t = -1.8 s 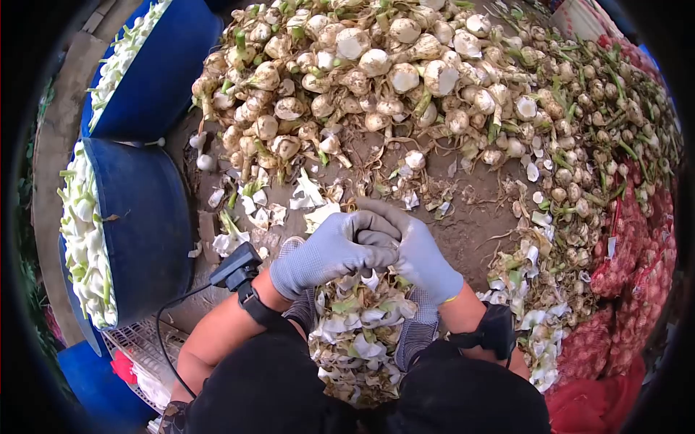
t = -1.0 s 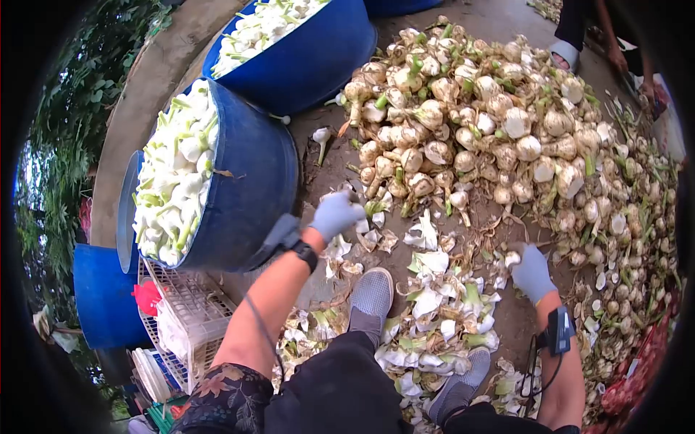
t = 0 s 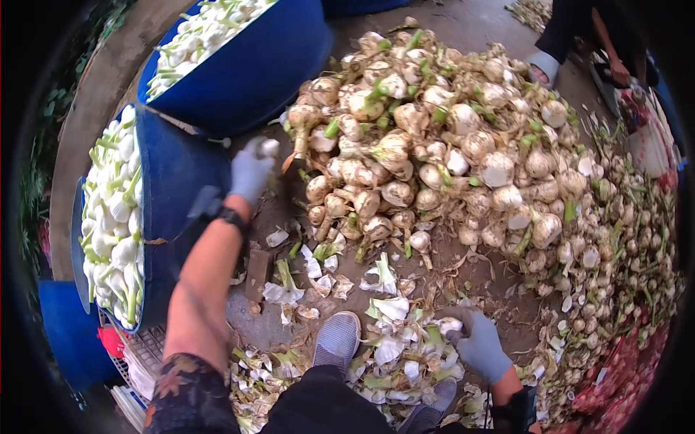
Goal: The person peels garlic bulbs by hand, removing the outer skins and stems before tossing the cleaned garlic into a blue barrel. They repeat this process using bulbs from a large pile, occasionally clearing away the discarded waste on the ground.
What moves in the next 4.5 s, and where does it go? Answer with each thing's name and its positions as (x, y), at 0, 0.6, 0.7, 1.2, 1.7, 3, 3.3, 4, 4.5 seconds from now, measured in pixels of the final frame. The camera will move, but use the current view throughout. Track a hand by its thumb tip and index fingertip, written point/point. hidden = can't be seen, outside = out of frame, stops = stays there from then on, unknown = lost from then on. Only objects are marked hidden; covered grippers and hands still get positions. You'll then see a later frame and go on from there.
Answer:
small garlic bulb with stem: (268, 146) (427, 281) (458, 307) (488, 340) (472, 334) (441, 321) hidden hidden hidden
small white garlic piece: (448, 325) (451, 356) (451, 361) (451, 361) (451, 361) (451, 361) (451, 361) hidden hidden
large garlic bulb with green stem: (546, 229) (546, 229) (546, 229) (546, 229) (546, 229) (546, 229) (549, 220) (465, 345) (459, 323)
left hand: (266, 150)/(261, 135) (473, 332)/(463, 302) (478, 335)/(472, 310) (501, 365)/(505, 341) (498, 359)/(499, 330) (456, 322)/(456, 312) (440, 236)/(465, 196) (474, 373)/(481, 335) (467, 327)/(474, 317)
right hand: (450, 334)/(448, 312) (458, 330)/(465, 303) (478, 339)/(486, 316) (514, 358)/(495, 369) (492, 352)/(493, 336) (488, 332)/(491, 324) (546, 253)/(554, 227) (493, 352)/(472, 362) (469, 346)/(473, 339)

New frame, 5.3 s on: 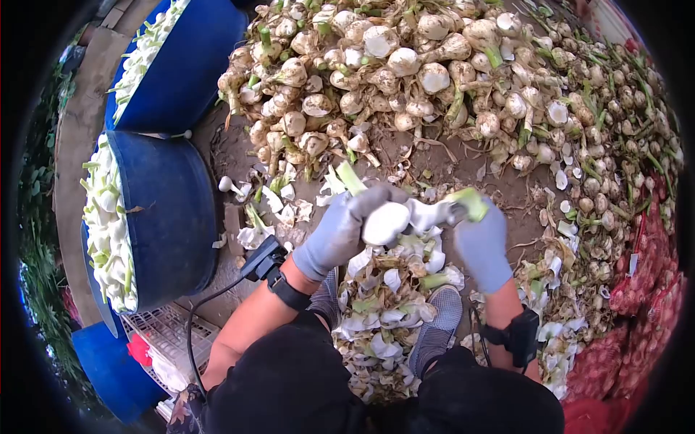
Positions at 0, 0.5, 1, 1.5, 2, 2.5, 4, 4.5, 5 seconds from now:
large garlic bulb with green stem: (386, 222) (310, 188) hidden hidden hidden hidden hidden hidden hidden
large garlic bulb with green stem: (313, 143) (313, 143) (313, 143) (313, 143) (307, 145) (400, 221) (412, 204) (417, 199) (400, 232)
left hand: (393, 208)/(404, 203) (285, 173)/(310, 165) (203, 174)/(199, 157) (224, 180)/(224, 175) (275, 147)/(290, 135) (405, 236)/(409, 204) (438, 230)/(429, 176) (420, 228)/(415, 198) (406, 230)/(419, 208)
right hand: (456, 217)/(448, 208) (402, 264)/(396, 241) (406, 246)/(387, 224) (427, 248)/(412, 226) (404, 253)/(393, 228) (429, 232)/(430, 206) (450, 224)/(445, 220) (441, 230)/(436, 218) (470, 216)/(473, 207)

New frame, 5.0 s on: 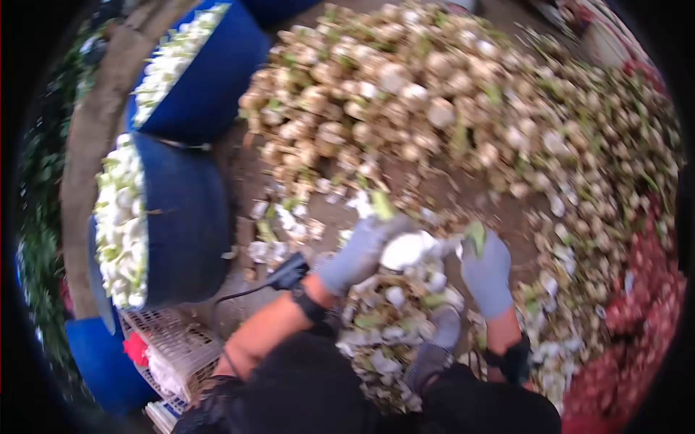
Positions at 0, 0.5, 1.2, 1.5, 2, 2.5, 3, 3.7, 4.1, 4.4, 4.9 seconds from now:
large garlic bulb with green stem: (404, 252) (386, 232) (380, 215) (393, 239) (387, 217) (411, 229) (285, 201) hidden hidden hidden hidden
small garlic bulb with green stem: hidden hidden hidden hidden hidden hidden hidden (393, 221) (417, 250) (411, 237) (412, 232)
left hand: (410, 247)/(422, 228) (375, 201)/(401, 207) (385, 211)/(396, 199) (389, 221)/(412, 219) (362, 201)/(387, 200) (402, 223)/(399, 224) (246, 206)/(273, 181) (387, 223)/(393, 207) (410, 258)/(435, 224) (419, 250)/(423, 227) (420, 242)/(424, 228)
right hand: (468, 238)/(471, 229) (432, 268)/(424, 230) (413, 275)/(401, 253) (417, 248)/(414, 215) (429, 255)/(419, 227) (425, 238)/(424, 202) (432, 250)/(421, 229) (411, 241)/(406, 214) (429, 235)/(421, 240) (430, 239)/(423, 248) (427, 241)/(422, 225)

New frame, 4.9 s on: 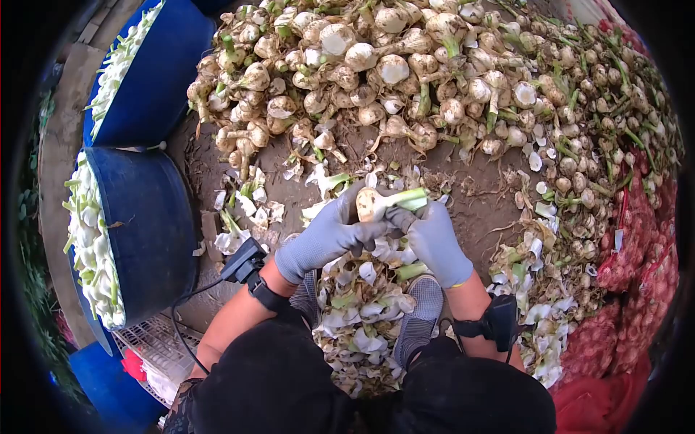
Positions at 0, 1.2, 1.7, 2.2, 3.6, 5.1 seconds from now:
small garlic bulb with green stem: (370, 204) (78, 85) hidden hidden hidden hidden
small garlic bulb with stem: hidden hidden (392, 194) (388, 213) (88, 92) hidden
garlic bulb with green stem: hidden hidden (415, 165) (415, 165) (415, 165) (380, 193)
left hand: (377, 214)/(385, 197) (186, 100)/(203, 85) (386, 204)/(389, 189) (396, 224)/(400, 196) (223, 97)/(252, 73) (359, 169)/(393, 169)
right hand: (389, 211)/(382, 194) (392, 258)/(386, 242) (402, 201)/(394, 191) (409, 203)/(399, 219) (425, 188)/(436, 168) (405, 210)/(401, 201)

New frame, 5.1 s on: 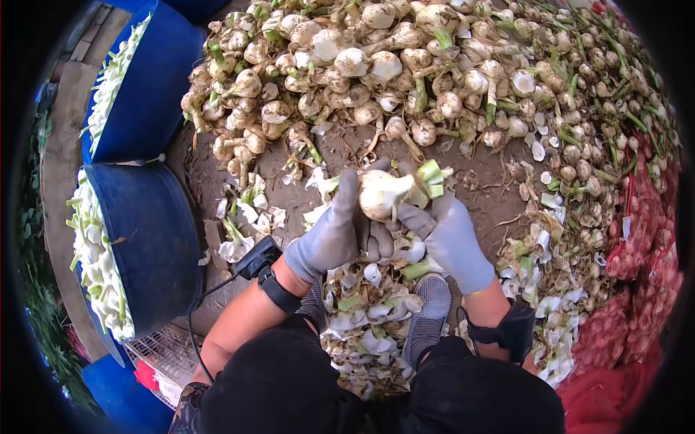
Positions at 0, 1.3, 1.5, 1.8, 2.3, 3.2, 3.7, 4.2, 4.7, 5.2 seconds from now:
garlic bulb with green stem: (378, 195) (355, 189) (325, 187) (89, 230) hidden hidden hidden hidden hidden hidden
garlic bulb with long stem: (395, 128) (395, 128) (395, 128) (395, 128) (395, 186) (390, 201) (394, 196) (379, 193) (367, 202) (375, 205)
left hand: (352, 172)/(390, 169) (327, 170)/(357, 166) (299, 172)/(326, 173) (86, 249)/(72, 234) (370, 219)/(377, 178) (350, 202)/(371, 179) (386, 206)/(394, 206) (374, 217)/(364, 171) (381, 219)/(356, 180) (372, 229)/(377, 176)
right hand: (404, 211)/(400, 202) (368, 212)/(367, 211) (379, 230)/(362, 227) (404, 173)/(403, 167) (399, 189)/(392, 177) (390, 204)/(402, 214) (406, 207)/(402, 195) (408, 209)/(405, 191) (392, 212)/(400, 198) (437, 178)/(437, 152)

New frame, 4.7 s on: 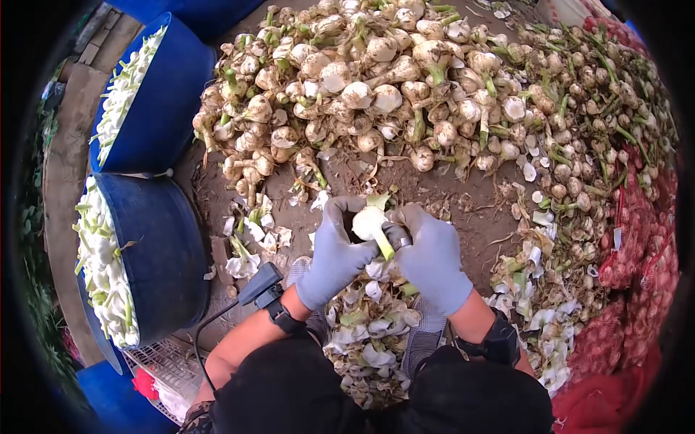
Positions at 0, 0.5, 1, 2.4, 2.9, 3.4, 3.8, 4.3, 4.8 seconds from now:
garlic bulb with long stem: (369, 224) (377, 227) (383, 230) (67, 144) hidden hidden hidden hidden hidden
garlic bulb with pale green stem: (421, 158) (421, 158) (421, 158) (420, 157) (396, 221) (399, 221) (398, 215) (391, 217) (386, 214)
left hand: (382, 239)/(360, 204) (376, 248)/(380, 201) (383, 245)/(383, 201) (246, 137)/(278, 117) (401, 233)/(400, 198) (407, 248)/(407, 200) (395, 228)/(399, 189) (392, 234)/(391, 194) (401, 221)/(396, 202)
right hand: (392, 233)/(399, 221) (432, 202)/(432, 179) (404, 236)/(404, 214) (418, 168)/(428, 151) (418, 209)/(410, 202) (418, 211)/(411, 234) (420, 213)/(408, 230) (415, 210)/(407, 229) (403, 221)/(395, 210)

